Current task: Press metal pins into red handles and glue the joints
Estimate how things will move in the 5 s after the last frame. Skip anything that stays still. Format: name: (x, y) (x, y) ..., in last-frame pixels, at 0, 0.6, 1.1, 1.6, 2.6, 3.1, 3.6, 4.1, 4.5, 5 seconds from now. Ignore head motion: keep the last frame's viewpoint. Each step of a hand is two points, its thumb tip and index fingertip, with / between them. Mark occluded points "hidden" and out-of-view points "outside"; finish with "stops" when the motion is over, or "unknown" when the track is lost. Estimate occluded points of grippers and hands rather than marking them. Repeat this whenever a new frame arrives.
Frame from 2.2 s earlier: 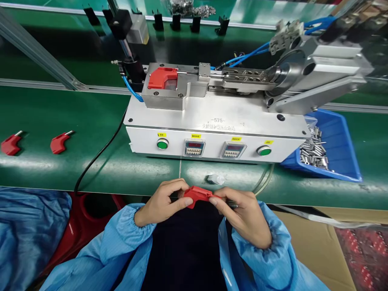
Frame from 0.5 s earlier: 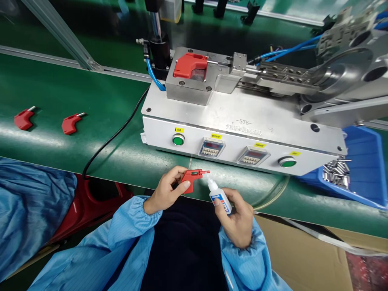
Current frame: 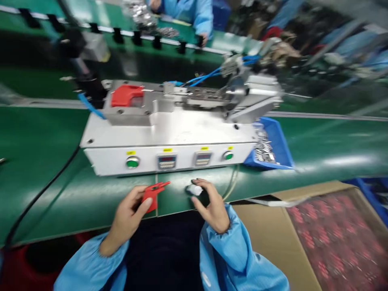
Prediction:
red plastic handle: (152, 195) (147, 193) (150, 193) (149, 192) (151, 183) (152, 183) (150, 182) (143, 181) (141, 188) (121, 72)
red plastic handle: (125, 95) (125, 95) (125, 95) (125, 95) (125, 95) (125, 95) (125, 95) (123, 82) (176, 102) (188, 119)
metal pin: hidden hidden (265, 151) (271, 142) (157, 80) (157, 78) hidden hidden hidden hidden
left hand: (152, 194)/(150, 190) (147, 194)/(145, 188) (149, 195)/(148, 189) (148, 194)/(150, 188) (150, 183)/(154, 181) (149, 184)/(155, 182) (147, 183)/(153, 181) (138, 183)/(144, 169) (145, 188)/(142, 184) (115, 79)/(121, 67)
right hand: (195, 195)/(195, 185) (252, 144)/(257, 148) (260, 151)/(263, 151) (269, 140)/(267, 144) (162, 75)/(161, 78) (166, 71)/(158, 77) (150, 78)/(142, 80) (135, 72)/(133, 74) (184, 95)/(186, 98) (230, 148)/(225, 146)

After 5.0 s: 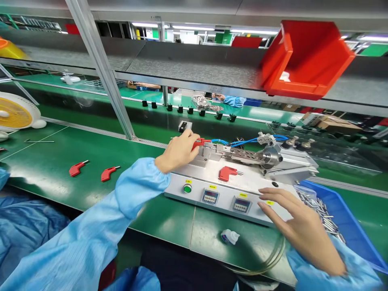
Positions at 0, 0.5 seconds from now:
right hand: (261, 201)/(257, 200) (289, 230)/(281, 226)

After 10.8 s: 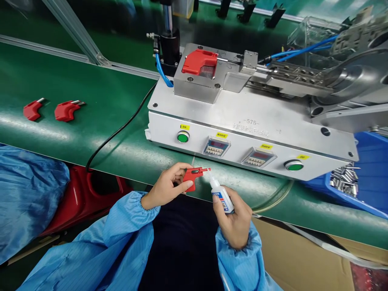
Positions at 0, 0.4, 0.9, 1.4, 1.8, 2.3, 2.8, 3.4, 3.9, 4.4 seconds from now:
red plastic handle: (192, 177) (191, 178) (191, 185) (194, 192) stops
small white glue bottle: (222, 197) (220, 198) (245, 208) (244, 216) (244, 216) (243, 214) (243, 215) (243, 214) (239, 213) (238, 212)
left hand: (194, 182)/(193, 171) (193, 182)/(193, 170) (195, 188)/(192, 177) (198, 197)/(195, 182) stops
right hand: (214, 193)/(214, 188) (213, 193)/(213, 188) (238, 204)/(234, 195) (236, 208)/(231, 201) (235, 206)/(232, 202) (234, 206)/(230, 201) (234, 206)/(231, 201) (233, 205)/(230, 201) (231, 205)/(228, 199) (228, 206)/(226, 199)

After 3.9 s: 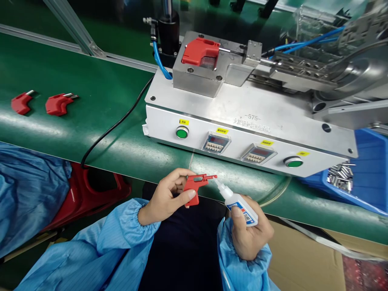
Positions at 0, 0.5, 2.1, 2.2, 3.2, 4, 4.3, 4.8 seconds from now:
red plastic handle: (198, 51) (198, 51) (198, 51) (198, 51) (198, 51) (205, 53) (207, 25) (257, 106)
red plastic handle: (194, 186) (195, 186) (196, 175) (196, 174) (196, 179) (188, 181) (185, 178) (187, 177)
small white glue bottle: (240, 208) (238, 207) (247, 185) stops
metal pin: hidden hidden outside outside (245, 45) hidden hidden hidden
left hand: (198, 190)/(197, 178) (198, 191)/(196, 178) (195, 178)/(198, 169) (195, 178)/(199, 168) (193, 184)/(199, 174) (185, 186)/(195, 180) (186, 185)/(192, 179) (194, 178)/(200, 172)
right hand: (231, 200)/(228, 194) (229, 202)/(226, 194) outside outside (251, 37)/(242, 54) (218, 51)/(210, 50) (222, 20)/(216, 22) (275, 106)/(270, 102)

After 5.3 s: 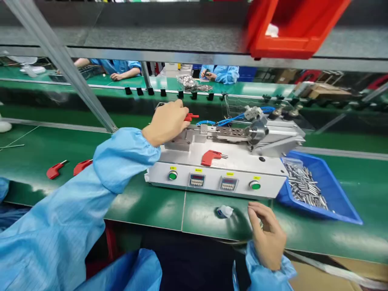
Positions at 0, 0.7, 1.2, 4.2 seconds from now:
red plastic handle: (189, 117) (179, 136) stops
left hand: (187, 123)/(184, 120) (181, 159)/(182, 156) (174, 175)/(175, 175) unknown
right hand: (247, 213)/(245, 214) (259, 210)/(253, 205) (255, 202)/(251, 190) unknown

